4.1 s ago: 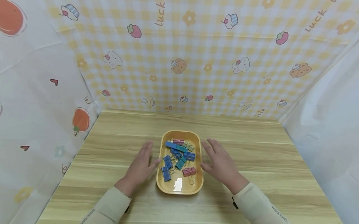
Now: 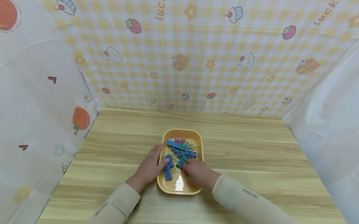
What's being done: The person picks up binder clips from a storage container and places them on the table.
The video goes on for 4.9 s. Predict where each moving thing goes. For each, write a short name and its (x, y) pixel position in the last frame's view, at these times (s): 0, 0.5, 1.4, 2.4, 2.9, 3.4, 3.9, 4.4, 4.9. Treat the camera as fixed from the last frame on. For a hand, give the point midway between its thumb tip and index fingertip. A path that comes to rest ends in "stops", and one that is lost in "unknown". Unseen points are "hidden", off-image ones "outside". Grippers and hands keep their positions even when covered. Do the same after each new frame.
pink binder clip: hidden hidden hidden hidden hidden (195, 153) (204, 150) (210, 150) (209, 153)
right hand: (181, 173) (181, 173) (181, 171) (180, 168) (184, 162) (192, 155) (201, 151) (208, 151) (207, 154)

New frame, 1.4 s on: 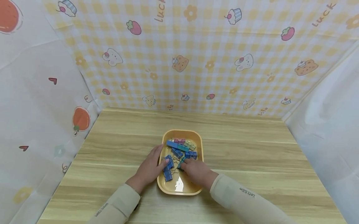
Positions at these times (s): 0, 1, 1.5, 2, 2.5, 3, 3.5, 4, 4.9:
pink binder clip: hidden hidden hidden (195, 154) (204, 150) (210, 151) (209, 153) (206, 158) hidden
right hand: (181, 172) (180, 169) (184, 163) (192, 156) (201, 152) (208, 152) (207, 155) (203, 159) (202, 160)

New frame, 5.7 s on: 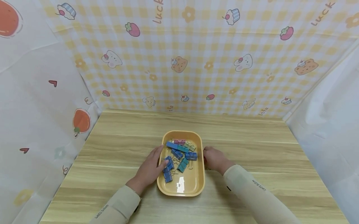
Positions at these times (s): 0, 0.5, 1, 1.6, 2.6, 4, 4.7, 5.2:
right hand: (201, 161) (202, 161) (201, 155) (202, 152) (198, 150) (184, 161) (179, 168) (178, 170)

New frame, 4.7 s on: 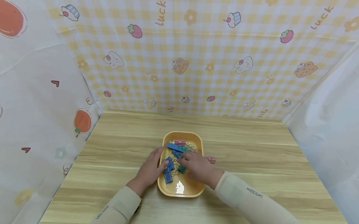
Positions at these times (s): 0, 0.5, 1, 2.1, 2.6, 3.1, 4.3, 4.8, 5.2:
teal binder clip: (182, 168) (182, 168) (181, 168) (179, 170) (180, 171) (182, 170) (186, 164) (190, 160) (195, 157)
right hand: (180, 169) (179, 171) (179, 170) (177, 171) (177, 170) (178, 169) (183, 166) (188, 162) (193, 159)

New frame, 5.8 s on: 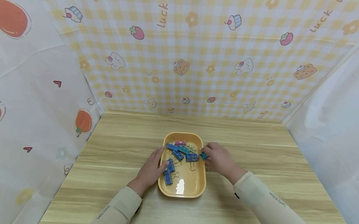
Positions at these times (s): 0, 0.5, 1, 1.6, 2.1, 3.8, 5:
teal binder clip: (205, 156) (211, 156) (218, 158) (220, 160) stops
right hand: (201, 158) (208, 159) (214, 161) (218, 162) stops

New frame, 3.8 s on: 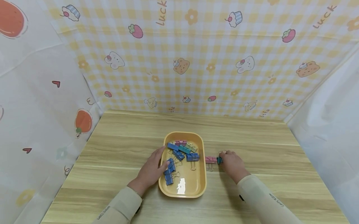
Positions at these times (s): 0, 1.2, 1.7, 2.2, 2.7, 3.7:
right hand: (219, 162) (219, 161) (219, 159) (220, 154) (217, 149) (205, 150)

